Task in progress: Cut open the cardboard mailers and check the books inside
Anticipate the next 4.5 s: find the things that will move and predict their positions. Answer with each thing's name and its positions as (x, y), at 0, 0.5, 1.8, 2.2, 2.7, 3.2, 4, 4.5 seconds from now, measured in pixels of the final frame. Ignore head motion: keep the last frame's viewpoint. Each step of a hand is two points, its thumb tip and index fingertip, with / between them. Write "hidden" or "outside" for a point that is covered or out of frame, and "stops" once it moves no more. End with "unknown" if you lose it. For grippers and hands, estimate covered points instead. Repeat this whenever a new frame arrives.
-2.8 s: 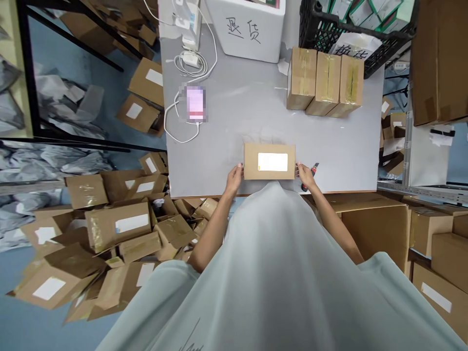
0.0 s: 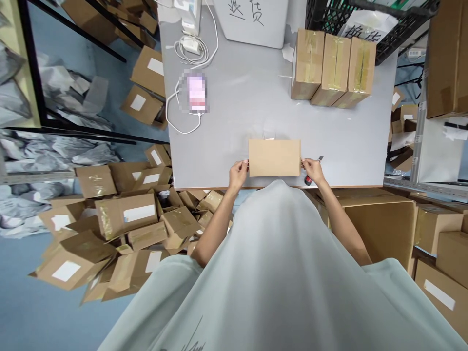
taped cardboard mailer with white label: (274, 158) (274, 154) (272, 149) (277, 146) (293, 148) (295, 154) (310, 150) (266, 153)
left hand: (247, 158)/(250, 165) (242, 161)/(251, 168) (246, 145)/(247, 152) (239, 140)/(246, 147) (269, 142)/(271, 153) (264, 151)/(274, 165) (280, 144)/(282, 148) (241, 160)/(241, 158)

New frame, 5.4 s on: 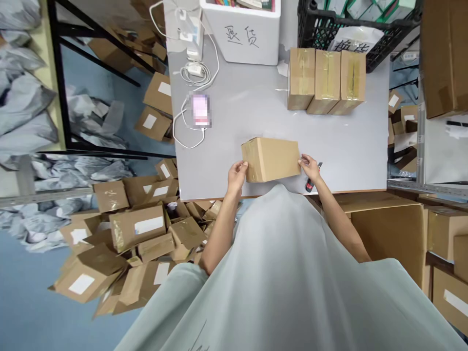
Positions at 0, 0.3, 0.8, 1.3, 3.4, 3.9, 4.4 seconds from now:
taped cardboard mailer with white label: (271, 159) (279, 158) (279, 155) (278, 160) (289, 160) stops
row of three taped cardboard mailers: (326, 80) (326, 80) (326, 80) (326, 80) (322, 82) (337, 93) (345, 88)
left hand: (248, 162)/(246, 161) (261, 164)/(256, 159) (265, 164)/(260, 153) (262, 167)/(262, 161) (298, 94)/(285, 86) (313, 101)/(304, 91) (314, 105)/(306, 95)
right hand: (296, 157)/(297, 154) (300, 163)/(299, 156) (290, 162)/(289, 154) (294, 168)/(288, 160) (332, 99)/(344, 99) unknown

